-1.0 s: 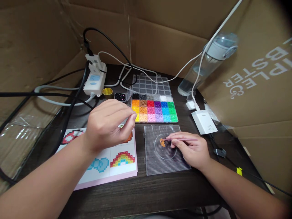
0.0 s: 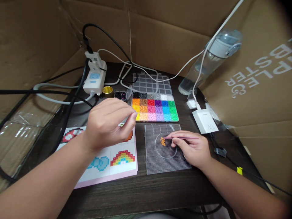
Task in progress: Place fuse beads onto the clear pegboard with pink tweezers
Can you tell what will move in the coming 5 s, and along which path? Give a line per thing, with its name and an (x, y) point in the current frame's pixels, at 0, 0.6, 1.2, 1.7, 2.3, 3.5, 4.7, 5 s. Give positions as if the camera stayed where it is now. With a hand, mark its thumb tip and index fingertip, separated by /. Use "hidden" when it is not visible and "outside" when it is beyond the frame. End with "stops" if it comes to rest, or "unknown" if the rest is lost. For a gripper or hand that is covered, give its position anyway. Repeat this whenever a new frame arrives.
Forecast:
pink tweezers: (182, 137) (168, 108) (183, 117) (184, 134) (183, 135) (182, 136) (160, 101) (167, 103)
right hand: (174, 136)/(170, 144) (158, 107)/(156, 116) (172, 117)/(169, 124) (177, 133)/(175, 143) (176, 134)/(175, 143) (175, 136)/(171, 138) (150, 98)/(149, 104) (160, 101)/(157, 108)

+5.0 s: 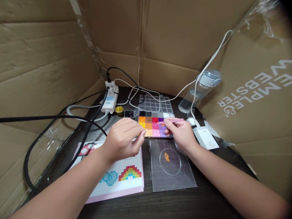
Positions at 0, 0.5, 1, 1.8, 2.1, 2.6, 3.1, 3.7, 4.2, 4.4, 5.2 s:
pink tweezers: (171, 121) (187, 149) (186, 150) (187, 143) (171, 120) (165, 119) (164, 121) (183, 127) (187, 151) stops
right hand: (165, 119)/(162, 124) (181, 150)/(178, 152) (179, 151)/(175, 153) (181, 142)/(178, 146) (164, 121)/(162, 124) (159, 118)/(159, 124) (157, 118)/(158, 125) (175, 129)/(173, 132) (180, 153)/(178, 155) (180, 154)/(178, 156) (179, 155)/(177, 157)

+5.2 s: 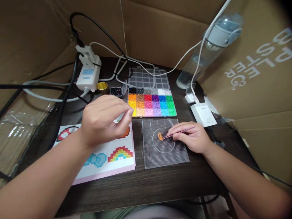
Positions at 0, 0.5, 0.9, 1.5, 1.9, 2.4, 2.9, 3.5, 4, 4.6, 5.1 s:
pink tweezers: (179, 132) (180, 130) (172, 96) (155, 98) (162, 96) (180, 134) (180, 133) (180, 133) (180, 132) (180, 131) (170, 102)
right hand: (171, 135)/(168, 137) (173, 132)/(171, 136) (161, 97)/(158, 102) (146, 97)/(147, 104) (154, 94)/(153, 100) (174, 135)/(171, 139) (173, 134)/(169, 137) (172, 135)/(169, 137) (171, 133)/(168, 137) (172, 132)/(169, 135) (160, 103)/(157, 108)

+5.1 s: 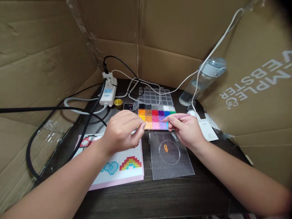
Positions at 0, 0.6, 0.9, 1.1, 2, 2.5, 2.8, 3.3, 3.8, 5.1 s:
pink tweezers: (176, 117) (183, 121) (186, 141) (186, 143) (184, 143) (180, 118) (163, 111) (186, 140) (185, 145) (163, 112)
right hand: (168, 118)/(166, 122) (174, 122)/(171, 125) (180, 143)/(177, 144) (179, 145)/(176, 146) (178, 144)/(175, 147) (173, 119)/(168, 122) (157, 110)/(156, 114) (179, 141)/(175, 143) (177, 148)/(175, 149) (156, 113)/(154, 117)

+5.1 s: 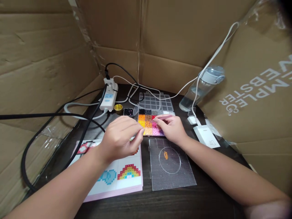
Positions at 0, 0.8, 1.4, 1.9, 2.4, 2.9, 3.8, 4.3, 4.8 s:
pink tweezers: (163, 118) (164, 120) (184, 139) (185, 153) (186, 153) (186, 153) (163, 118) (164, 118) (186, 143)
right hand: (156, 119)/(154, 123) (157, 117)/(158, 123) (174, 140)/(171, 141) (179, 155)/(176, 159) (179, 154)/(176, 158) (179, 154)/(176, 158) (156, 116)/(156, 121) (155, 117)/(156, 122) (177, 142)/(175, 145)

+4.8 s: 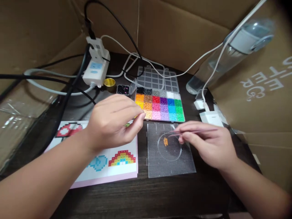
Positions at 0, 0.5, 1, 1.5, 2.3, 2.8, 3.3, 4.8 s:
pink tweezers: (193, 131) (189, 142) (189, 141) (191, 136) (165, 100) (176, 100) (190, 141) (176, 99)
right hand: (182, 130)/(179, 132) (179, 142)/(175, 146) (178, 143)/(174, 144) (184, 136)/(180, 139) (157, 98)/(155, 104) (169, 97)/(165, 103) (182, 142)/(179, 146) (165, 99)/(160, 106)

